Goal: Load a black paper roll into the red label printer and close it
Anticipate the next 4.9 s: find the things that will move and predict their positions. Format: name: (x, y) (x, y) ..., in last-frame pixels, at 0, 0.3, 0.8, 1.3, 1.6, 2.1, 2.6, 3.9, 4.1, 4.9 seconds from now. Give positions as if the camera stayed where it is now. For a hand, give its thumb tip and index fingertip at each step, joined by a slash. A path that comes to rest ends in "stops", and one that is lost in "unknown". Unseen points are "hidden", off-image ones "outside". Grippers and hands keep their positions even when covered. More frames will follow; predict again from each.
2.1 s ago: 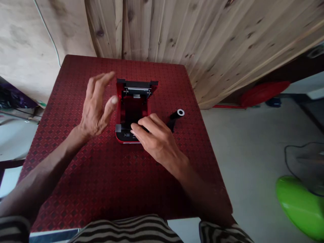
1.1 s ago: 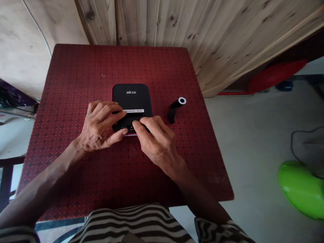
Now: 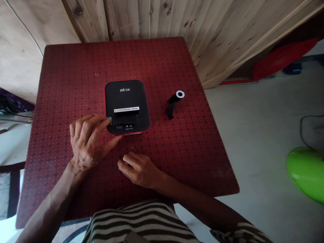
hinged lid of the red and black label printer: (126, 98) (123, 76) (121, 74) stops
black paper roll with white ends: hidden hidden hidden (125, 106) (123, 104) (165, 83) (157, 91) hidden hidden (156, 91)
black paper roll with white ends: (177, 97) (177, 97) (177, 97) (177, 97) (177, 97) hidden hidden (136, 102) (126, 105) (126, 106)
left hand: (118, 135)/(113, 120) (119, 135)/(113, 121) (119, 135)/(110, 121) (118, 135)/(107, 118) (119, 135)/(108, 118) (119, 135)/(106, 117) (119, 135)/(106, 116) (120, 137)/(108, 118) stops
right hand: (120, 166)/(121, 166) (120, 165)/(120, 166) (127, 110)/(124, 114) (127, 104)/(124, 108) (125, 105)/(123, 105) (165, 89)/(165, 82) (161, 92)/(156, 92) (140, 111)/(130, 101) (131, 108)/(123, 105) (128, 106)/(122, 107)

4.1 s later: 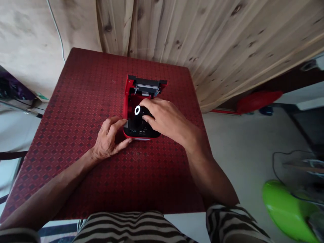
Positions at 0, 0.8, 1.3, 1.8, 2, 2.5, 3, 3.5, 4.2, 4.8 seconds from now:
hinged lid of the red and black label printer: (146, 86) (146, 86) (146, 86) (149, 85) (150, 98) (144, 105) (143, 105) (146, 86) stops
left hand: (131, 139)/(127, 120) (131, 139)/(127, 120) (130, 140)/(127, 121) (139, 77)/(139, 64) (136, 95)/(143, 93) (136, 129)/(140, 120) (136, 133)/(137, 118) (129, 136)/(132, 124) (132, 137)/(130, 123) (130, 139)/(128, 121)
right hand: (145, 115)/(139, 111) (141, 113)/(135, 113) (144, 123)/(137, 123) (154, 128)/(146, 129) (153, 132)/(147, 131) (151, 132)/(146, 129) (153, 141)/(152, 132) (132, 159)/(132, 163) (132, 159)/(132, 163) (145, 109)/(137, 114)

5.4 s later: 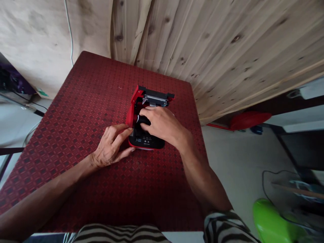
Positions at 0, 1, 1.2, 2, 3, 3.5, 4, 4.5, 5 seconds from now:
hinged lid of the red and black label printer: (154, 97) (154, 97) (154, 97) (154, 97) (154, 97) (154, 97) (154, 97) (152, 111) (148, 115)
black paper roll with white ends: (171, 117) (171, 117) (171, 117) (202, 110) (143, 121) (144, 122) (145, 126) hidden hidden
black paper roll with white ends: (143, 120) (186, 124) stops
left hand: (133, 148)/(133, 130) (132, 146)/(132, 127) (132, 146)/(132, 127) (131, 146)/(131, 128) (132, 147)/(132, 129) (131, 147)/(132, 129) (137, 139)/(134, 110) (143, 127)/(146, 115) (143, 152)/(145, 126)
right hand: (143, 122)/(140, 119) (182, 128)/(185, 122) (187, 127)/(199, 114) (200, 112)/(200, 107) (139, 123)/(139, 120) (143, 121)/(138, 123) (150, 134)/(143, 139) (154, 140)/(149, 139) (153, 139)/(147, 141)

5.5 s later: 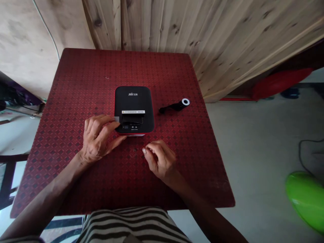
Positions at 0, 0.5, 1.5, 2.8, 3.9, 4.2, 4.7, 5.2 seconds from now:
black paper roll with white ends: hidden hidden (132, 109) (169, 94) (166, 135) stops
black paper roll with white ends: (183, 103) (183, 103) (183, 103) (183, 103) (183, 103) (183, 103) (137, 107) (132, 109)
left hand: (124, 135)/(121, 123) (123, 134)/(121, 121) (123, 134)/(115, 118) stops
right hand: (146, 148)/(145, 149) (146, 141)/(145, 143) (142, 106)/(133, 109) (166, 101)/(169, 97) (186, 113)/(194, 102) (180, 107)/(183, 102) (145, 113)/(135, 108) (137, 108)/(133, 110)

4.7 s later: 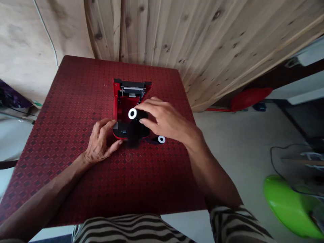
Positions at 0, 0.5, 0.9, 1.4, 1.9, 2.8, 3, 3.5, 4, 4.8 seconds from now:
hinged lid of the red and black label printer: (132, 88) (132, 88) (132, 88) (132, 88) (134, 104) (132, 88) stops
black paper roll with white ends: (136, 114) (129, 115) (129, 116) (130, 115) (130, 115) (130, 115) (130, 115) (130, 115) (130, 115) (131, 112)
left hand: (121, 140)/(116, 121) (122, 142)/(116, 121) (121, 141)/(116, 121) (113, 95)/(107, 72) (124, 117)/(128, 111) (122, 135)/(121, 115) (120, 140)/(117, 125) (122, 139)/(119, 126) (122, 138)/(117, 127) (129, 144)/(113, 115)
right hand: (143, 119)/(134, 114) (134, 115)/(130, 117) (134, 115)/(129, 118) (129, 136)/(128, 130) (140, 133)/(132, 134) (129, 162)/(131, 157) (121, 175)/(125, 176) (123, 169)/(126, 173) (123, 168)/(126, 174) (130, 115)/(125, 115)

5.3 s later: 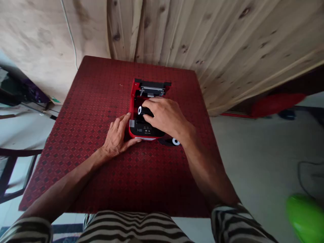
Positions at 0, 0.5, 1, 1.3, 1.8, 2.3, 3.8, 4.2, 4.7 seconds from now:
hinged lid of the red and black label printer: (152, 88) (152, 88) (152, 88) (152, 88) (152, 88) (152, 88) (152, 88) (152, 88) (156, 93)
black paper roll with white ends: (174, 142) (174, 142) (174, 142) (174, 142) (197, 138) (146, 114) (147, 115) (147, 116) (148, 117)
black paper roll with white ends: (145, 111) (182, 117) (183, 120) stops
left hand: (142, 141)/(132, 114) (141, 140)/(132, 113) (141, 140)/(132, 112) (141, 141)/(133, 112) (142, 141)/(133, 113) (143, 141)/(133, 113) (147, 130)/(146, 121) (135, 115)/(136, 101) (139, 88)/(144, 83)
right hand: (147, 113)/(143, 110) (181, 121)/(182, 115) (186, 129)/(190, 116) (174, 149)/(176, 135) (191, 148)/(181, 132) (152, 114)/(145, 113) (149, 113)/(143, 116) (152, 121)/(148, 128) (157, 131)/(147, 128)

